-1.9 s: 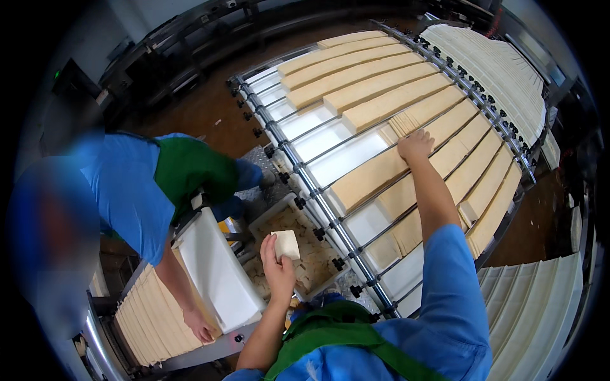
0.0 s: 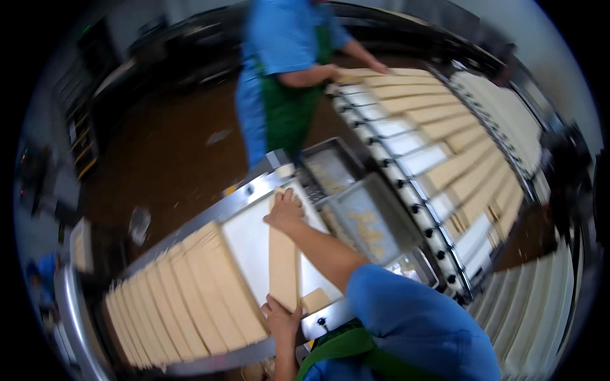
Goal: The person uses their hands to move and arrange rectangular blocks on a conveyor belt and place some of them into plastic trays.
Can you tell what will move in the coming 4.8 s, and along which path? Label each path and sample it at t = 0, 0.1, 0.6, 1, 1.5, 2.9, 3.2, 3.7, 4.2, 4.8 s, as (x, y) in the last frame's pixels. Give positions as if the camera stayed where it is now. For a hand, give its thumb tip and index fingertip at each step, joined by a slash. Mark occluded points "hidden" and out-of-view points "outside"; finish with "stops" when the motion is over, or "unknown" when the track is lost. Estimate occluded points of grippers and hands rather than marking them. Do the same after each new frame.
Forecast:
long beige wafer block: (283, 255) (302, 240) (408, 172) (416, 163) (426, 158) (448, 146) stops
left hand: (301, 308)/(267, 297) (307, 296)/(274, 285) (382, 201)/(375, 176) (393, 183)/(387, 160) (403, 180)/(399, 159) (380, 293)/(375, 289) (355, 312)/(349, 310) (349, 322)/(343, 315) (332, 309)/(330, 309) (305, 307)/(282, 306)
right hand: (266, 220)/(281, 195) (289, 212)/(308, 189) (432, 152)/(443, 156) (436, 146)/(438, 155) (443, 148)/(447, 152) (407, 233)/(406, 208) (407, 231)/(407, 207) (406, 231)/(405, 211) stops

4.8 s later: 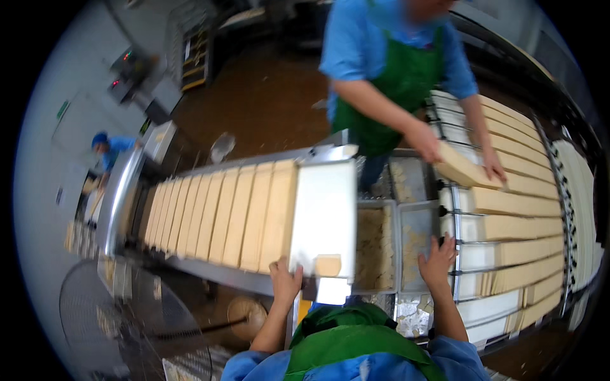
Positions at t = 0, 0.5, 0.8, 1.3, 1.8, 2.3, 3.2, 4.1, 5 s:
long beige wafer block: (278, 214) (301, 219) (305, 222) (329, 224) (439, 279) (481, 311) hidden hidden hidden
long beige wafer block: hidden hidden hidden hidden hidden hidden (282, 222) (276, 217) (317, 219)
small square wafer piece: hidden hidden hidden hidden hidden hidden (438, 267) (342, 266) (342, 266)
left hand: (300, 269)/(284, 257) (301, 268)/(276, 257) (305, 269)/(279, 255) (313, 272)/(293, 248) (393, 295)/(407, 268) (441, 335)/(460, 322) (434, 279)/(450, 260) (289, 266)/(269, 256) (305, 271)/(291, 245)
right hand: (423, 256)/(435, 239) (328, 214)/(337, 193) (286, 185)/(295, 167) (329, 191)/(351, 169) (483, 274)/(500, 281) (517, 292)/(515, 300) (501, 274)/(509, 267) (302, 243)/(299, 235) (327, 186)/(350, 170)

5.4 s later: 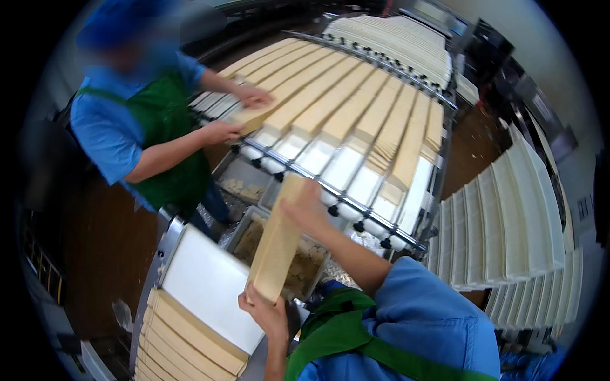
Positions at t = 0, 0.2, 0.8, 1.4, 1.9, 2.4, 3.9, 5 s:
long beige wafer block: (279, 237) (374, 206) (426, 186) (432, 168) (431, 155) stops
long beige wafer block: hidden hidden hidden hidden hidden (196, 335) (200, 314) (326, 183)
small square wafer piece: hidden hidden hidden hidden (407, 219) (289, 235) hidden hidden
left hand: (276, 299)/(249, 283) (344, 269)/(347, 254) (396, 256)/(407, 247) (400, 243)/(409, 235) (397, 227)/(403, 219) (315, 237)/(300, 225) (252, 338)/(228, 346) (320, 228)/(293, 199)
right hand: (284, 202)/(308, 178) (391, 172)/(406, 170) (417, 159)/(420, 162) (424, 155)/(425, 152) (395, 126)/(402, 120) (385, 121)/(389, 112) (175, 292)/(169, 270) (344, 140)/(351, 142)

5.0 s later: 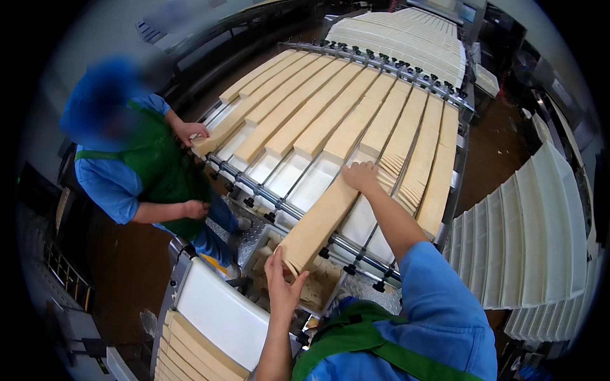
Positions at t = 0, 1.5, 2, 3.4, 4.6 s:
long beige wafer block: (319, 222) (364, 156) stops
long beige wafer block: hidden (206, 347) (206, 347) (200, 341) (320, 267)
left hand: (308, 274)/(280, 247) (285, 322)/(272, 324) (299, 316)/(288, 311) (257, 348)/(236, 357) (308, 314)/(282, 295)
right hand: (344, 168)/(354, 167) (321, 225)/(316, 220) (320, 217)/(320, 195) (198, 310)/(189, 289) (350, 205)/(371, 196)

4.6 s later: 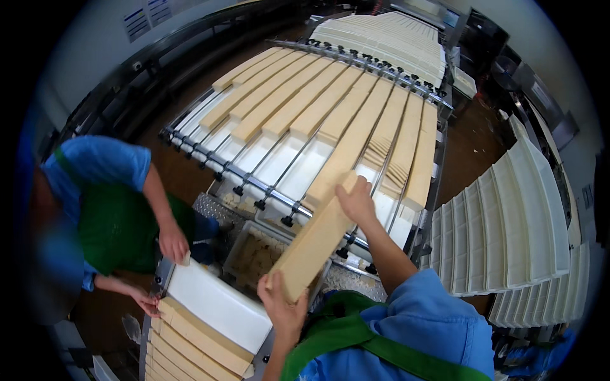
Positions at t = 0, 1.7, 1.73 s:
long beige wafer block: (316, 238) (372, 168) (371, 167)
left hand: (303, 293)/(277, 273) (301, 257)/(281, 237) (299, 259)/(279, 239)
right hand: (338, 186)/(357, 179) (333, 234)/(325, 229) (332, 234)/(325, 228)

